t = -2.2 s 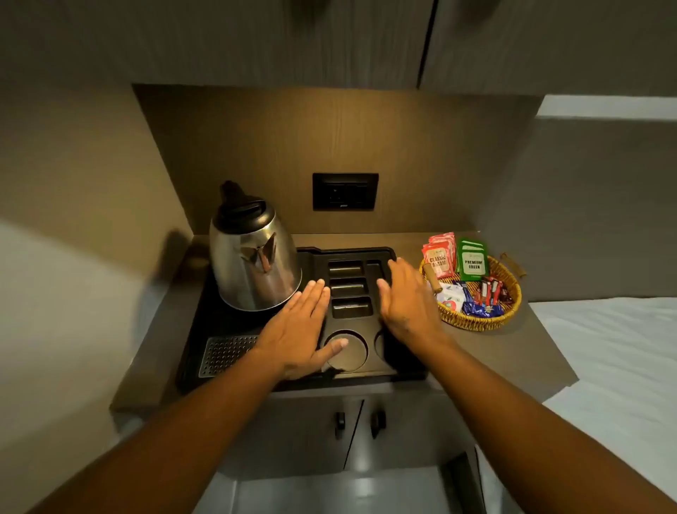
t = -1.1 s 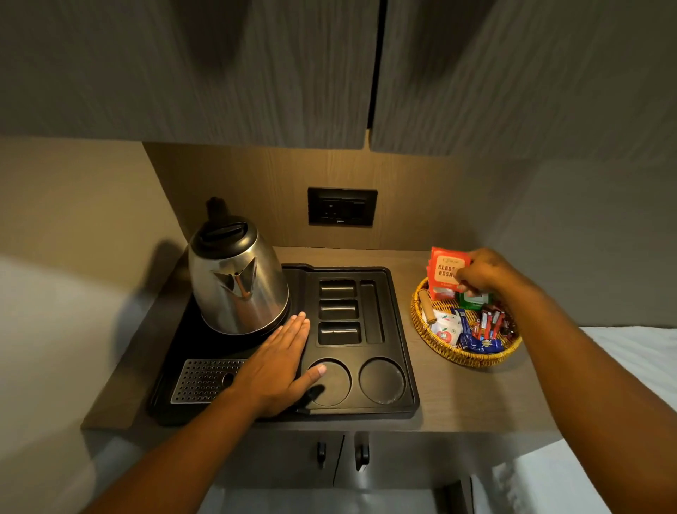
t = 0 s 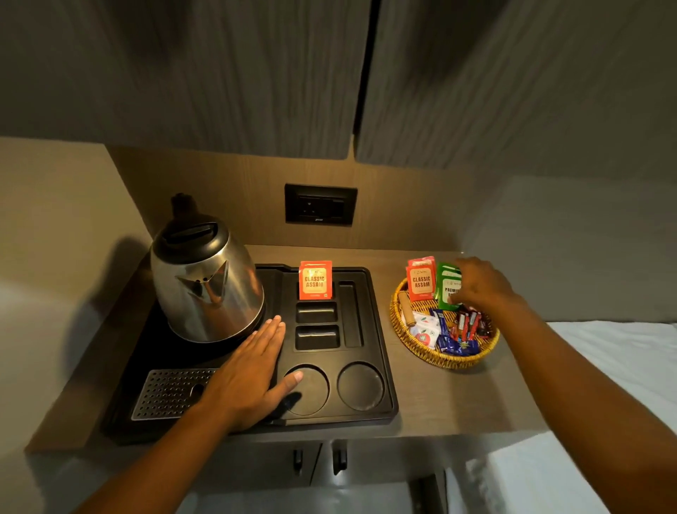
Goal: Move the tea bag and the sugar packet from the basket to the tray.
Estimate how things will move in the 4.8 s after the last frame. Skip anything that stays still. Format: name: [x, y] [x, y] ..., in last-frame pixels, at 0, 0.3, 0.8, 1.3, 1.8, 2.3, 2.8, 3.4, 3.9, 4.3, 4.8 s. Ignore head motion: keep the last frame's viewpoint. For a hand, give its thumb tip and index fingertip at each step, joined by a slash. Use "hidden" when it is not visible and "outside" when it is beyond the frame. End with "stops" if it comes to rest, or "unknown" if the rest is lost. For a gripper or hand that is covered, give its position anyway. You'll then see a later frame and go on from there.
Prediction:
green Premium Green tea bag: [451, 290] [449, 289] [424, 263] [315, 300] stops
white sugar packet: [425, 331] [425, 331] [425, 331] [425, 331] [425, 331] [418, 310] [316, 334] stops
blue stick sachet: [443, 331] [443, 331] [443, 331] [443, 331] [443, 331] [443, 331] [443, 331] [432, 343] [373, 272] [343, 287] [345, 296]
red stick sachet: [468, 325] [468, 325] [468, 325] [468, 325] [468, 325] [468, 325] [468, 325] [468, 325] [468, 325] [468, 325] [461, 313]
right hand: [449, 303]/[457, 276] [449, 303]/[456, 275] [432, 259]/[427, 256] [316, 295]/[316, 283] [432, 338]/[428, 314] [411, 309]/[416, 308] [345, 313]/[347, 303] [429, 327]/[436, 319] [373, 277]/[367, 271] [347, 302]/[347, 293] [449, 329]/[468, 308]

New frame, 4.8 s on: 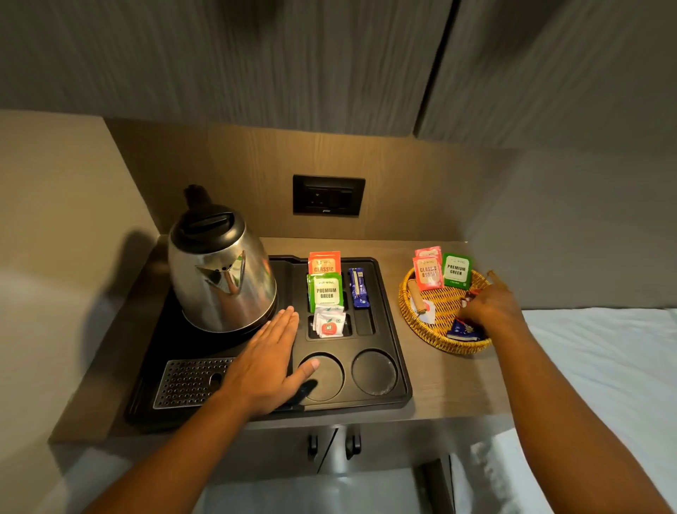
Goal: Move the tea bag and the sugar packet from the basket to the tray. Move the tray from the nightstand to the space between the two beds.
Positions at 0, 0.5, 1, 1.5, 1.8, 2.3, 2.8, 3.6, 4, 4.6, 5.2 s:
red Classic Assam tea bag: [324, 264] [324, 264] [324, 264] [324, 264] [324, 264] [318, 267] [342, 233] hidden hidden hidden outside
green Premium Green tea bag: [326, 291] [326, 291] [326, 291] [326, 291] [326, 291] [321, 293] [343, 264] outside hidden hidden outside
white sugar packet: [329, 323] [329, 323] [329, 323] [329, 323] [329, 323] [325, 324] [344, 299] outside hidden hidden outside
blue stick sachet: [359, 288] [359, 288] [359, 288] [359, 288] [359, 288] [350, 288] [380, 260] hidden hidden hidden outside
red stick sachet: [469, 301] [479, 287] [360, 305] [364, 310] [364, 310] [361, 311] [386, 289] outside hidden hidden outside
black plastic tray: [273, 338] [273, 338] [273, 338] [276, 342] [273, 341] [271, 339] [281, 315] hidden hidden hidden outside
steel electric kettle: [221, 271] [221, 271] [221, 271] [221, 271] [221, 271] [219, 271] [222, 218] outside hidden hidden outside
left hand: [318, 358]/[297, 308] [317, 359]/[297, 308] [317, 359]/[298, 308] [254, 354]/[245, 351] [165, 327]/[147, 333] [156, 312]/[155, 329] [144, 281]/[148, 293] outside outside outside outside
right hand: [458, 316]/[475, 296] [462, 286]/[475, 289] [358, 303]/[364, 299] [379, 320]/[386, 320] [381, 313]/[382, 328] [380, 315]/[380, 326] [413, 297]/[412, 301] unknown

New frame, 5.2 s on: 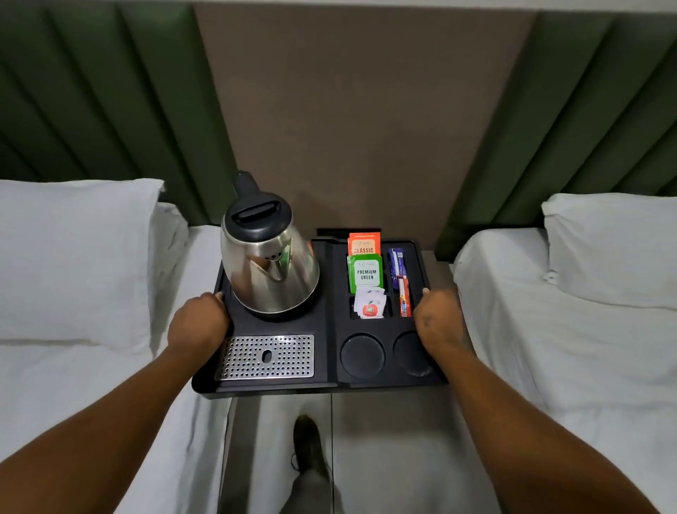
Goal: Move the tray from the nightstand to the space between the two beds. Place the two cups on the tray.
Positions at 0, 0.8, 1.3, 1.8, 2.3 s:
red Classic Assam tea bag: [364, 245] [344, 266] stops
green Premium Green tea bag: [366, 272] [344, 280] stops
white sugar packet: [369, 304] [347, 299] [344, 291] stops
blue stick sachet: [397, 265] [363, 278] [359, 272] stops
red stick sachet: [404, 297] [365, 295] [361, 287] stops
black plastic tray: [323, 315] [321, 297] [321, 289] stops
steel electric kettle: [269, 255] [289, 276] [278, 280] stops
white cup: [397, 292] [397, 292] [397, 292] [397, 290] [341, 310]
white cup: [418, 290] [418, 290] [418, 290] [414, 288] [364, 307]
left hand: [217, 290]/[213, 313] [271, 294]/[269, 300] [316, 299]/[302, 303] [400, 301]/[392, 285] [350, 320]/[336, 303]
right hand: [426, 290]/[428, 304] [375, 288]/[375, 298] [399, 286]/[404, 284] [403, 295]/[415, 282] [353, 314]/[368, 299]

